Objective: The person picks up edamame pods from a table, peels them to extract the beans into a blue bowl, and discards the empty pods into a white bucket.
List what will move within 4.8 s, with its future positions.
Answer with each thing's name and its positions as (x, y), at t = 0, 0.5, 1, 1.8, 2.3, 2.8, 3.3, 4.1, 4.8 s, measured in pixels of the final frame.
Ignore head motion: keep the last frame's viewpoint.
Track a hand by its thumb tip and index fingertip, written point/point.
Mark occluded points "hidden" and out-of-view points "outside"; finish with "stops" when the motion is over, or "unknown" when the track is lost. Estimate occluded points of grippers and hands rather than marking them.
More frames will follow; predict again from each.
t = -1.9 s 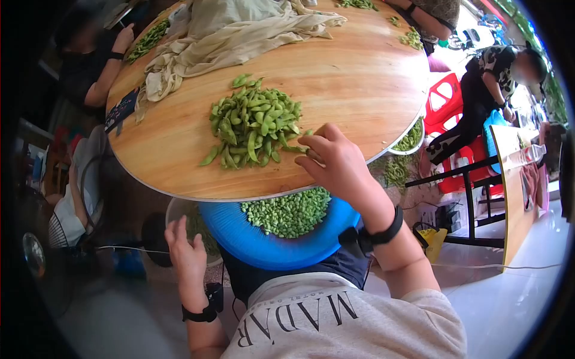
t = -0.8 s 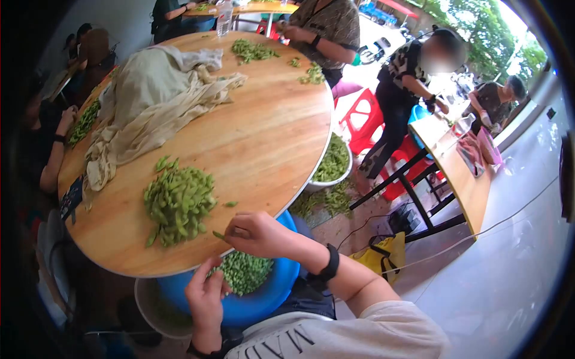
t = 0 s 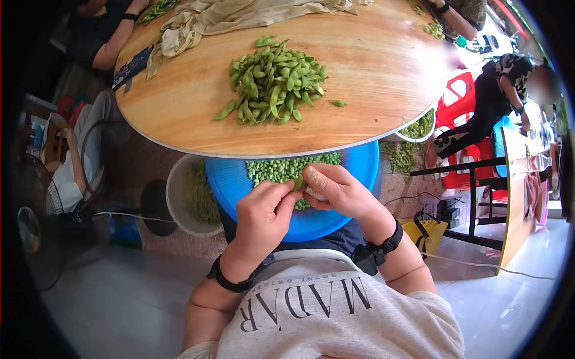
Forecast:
green edamame pod: (298, 183) (295, 181) (294, 188) (293, 181) (211, 184) hidden hidden hidden hidden
green edamame pod: hidden hidden hidden hidden hidden (286, 157) (274, 181) (289, 195) (284, 190)
left hand: (294, 192)/(294, 183) (292, 188)/(291, 181) (285, 184)/(290, 191) (285, 184)/(290, 187) (210, 187)/(208, 176) (284, 166)/(293, 160) (275, 188)/(282, 179) (286, 201)/(285, 191) (276, 185)/(283, 190)
right hand: (307, 171)/(306, 193) (300, 172)/(301, 190) (299, 191)/(306, 186) (302, 185)/(302, 171) (321, 127)/(326, 120) (298, 177)/(300, 168) (304, 171)/(298, 188) (292, 182)/(290, 202) (289, 192)/(294, 198)

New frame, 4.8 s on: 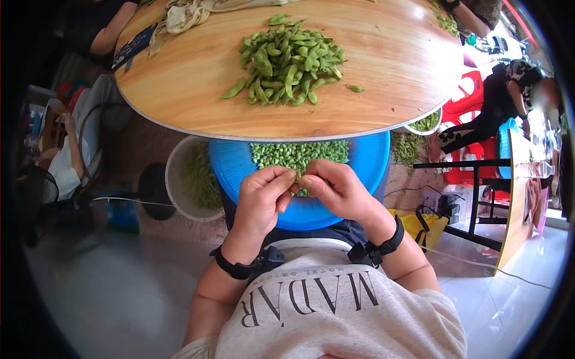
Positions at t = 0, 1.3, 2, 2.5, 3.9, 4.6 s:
green edamame pod: hidden (330, 75) (321, 167) (318, 175) (307, 172) (303, 174)
left hand: (289, 171)/(296, 177) (247, 159)/(246, 147) (317, 181)/(313, 168) (321, 186)/(316, 176) (301, 166)/(307, 172) (302, 175)/(297, 162)
right hand: (303, 179)/(306, 186) (338, 83)/(343, 76) (340, 156)/(329, 177) (323, 161)/(320, 180) (313, 172)/(315, 179) (310, 179)/(309, 177)

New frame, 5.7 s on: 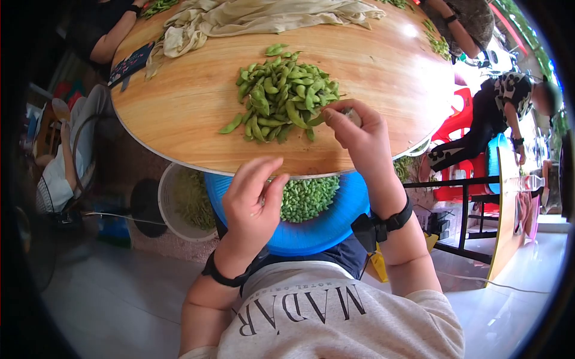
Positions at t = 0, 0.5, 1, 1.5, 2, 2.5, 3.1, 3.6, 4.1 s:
green edamame pod: (316, 120) (325, 190) (318, 210) (303, 203) (306, 208) (297, 214) (259, 211) hidden hidden
green edamame pod: (295, 116) (295, 116) (295, 116) (295, 116) (295, 116) (295, 116) (295, 116) (288, 139) (298, 201)
left hand: (282, 177)/(279, 162) (319, 200)/(318, 189) (312, 217)/(315, 208) (302, 198)/(305, 206) (298, 205)/(303, 206) (293, 213)/(294, 216) (256, 216)/(255, 216) (254, 194)/(248, 177) (294, 212)/(295, 200)
right hand: (327, 119)/(325, 116) (343, 175)/(326, 197) (327, 200)/(323, 217) (307, 203)/(315, 208) (315, 205)/(312, 215) (301, 218)/(302, 205) (319, 213)/(318, 202) (302, 159)/(304, 153) (312, 189)/(300, 213)

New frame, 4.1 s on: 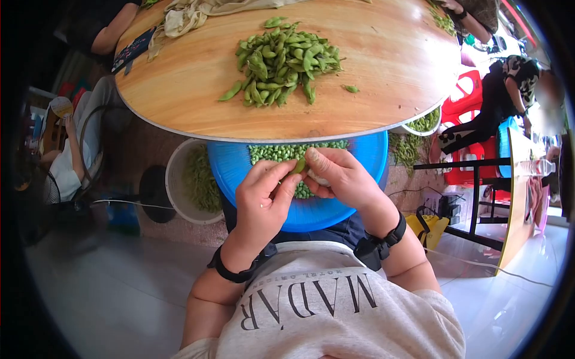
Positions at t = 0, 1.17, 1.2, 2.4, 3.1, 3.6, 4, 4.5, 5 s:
green edamame pod: (299, 166) (295, 184) (297, 184) (188, 184) hidden hidden hidden hidden hidden
green edamame pod: hidden hidden hidden hidden (341, 100) (333, 157) (323, 167) (313, 172) (312, 180)
left hand: (294, 176)/(295, 163) (285, 180)/(295, 181) (285, 181)/(295, 182) (181, 188)/(180, 173) (311, 128)/(316, 111) (326, 166)/(327, 153) (317, 175)/(318, 163) (310, 181)/(315, 170) (303, 177)/(307, 180)
right hand: (312, 149)/(301, 177) (301, 192)/(305, 192) (303, 192)/(306, 192) (325, 167)/(326, 158) (350, 107)/(352, 102) (351, 144)/(336, 167) (334, 158)/(327, 179) (317, 165)/(315, 181) (308, 189)/(320, 177)

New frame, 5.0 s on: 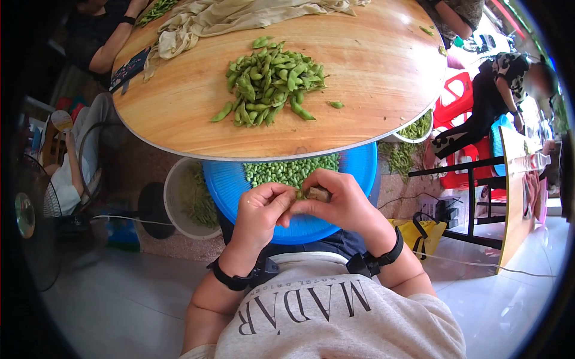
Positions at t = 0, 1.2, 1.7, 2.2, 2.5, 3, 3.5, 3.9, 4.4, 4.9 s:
curved green edamame pod: (300, 110) (288, 131) (297, 182) (290, 188) (290, 188) (292, 184) (291, 189) (291, 186) (296, 190) (284, 198)
left hand: (292, 192)/(296, 195) (276, 169)/(277, 149) (297, 195)/(291, 182) (294, 198)/(286, 191) (293, 198)/(285, 191) (293, 198)/(285, 192) (293, 199)/(286, 192) (286, 186)/(292, 190) (286, 189)/(290, 197) (274, 204)/(277, 208)
right hand: (296, 203)/(308, 191) (303, 151)/(309, 141) (312, 169)/(302, 193) (296, 178)/(298, 194) (299, 177)/(298, 195) (298, 182)/(298, 199) (295, 182)/(303, 200) (294, 187)/(300, 198) (295, 198)/(298, 182) (312, 197)/(310, 181)

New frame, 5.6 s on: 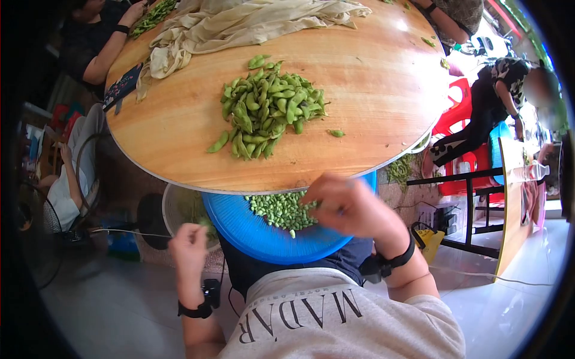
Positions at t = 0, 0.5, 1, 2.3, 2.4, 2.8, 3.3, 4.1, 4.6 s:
green edamame pod: hidden (297, 118) (280, 206) (286, 223) (284, 229) (294, 230) (290, 228) (241, 222) hidden
left hand: (204, 228)/(203, 231) (227, 214)/(232, 205) (284, 220)/(284, 204) (275, 223)/(284, 226) (272, 220)/(282, 231) (286, 231)/(292, 237) (279, 235)/(283, 236) (234, 228)/(242, 231) (183, 220)/(175, 197)
right hand: (318, 214)/(309, 203) (313, 123)/(314, 113) (315, 198)/(302, 207) (294, 222)/(296, 232) (294, 228)/(297, 236) (293, 240)/(297, 227) (304, 227)/(301, 215) (308, 161)/(307, 150) (305, 144)/(304, 140)

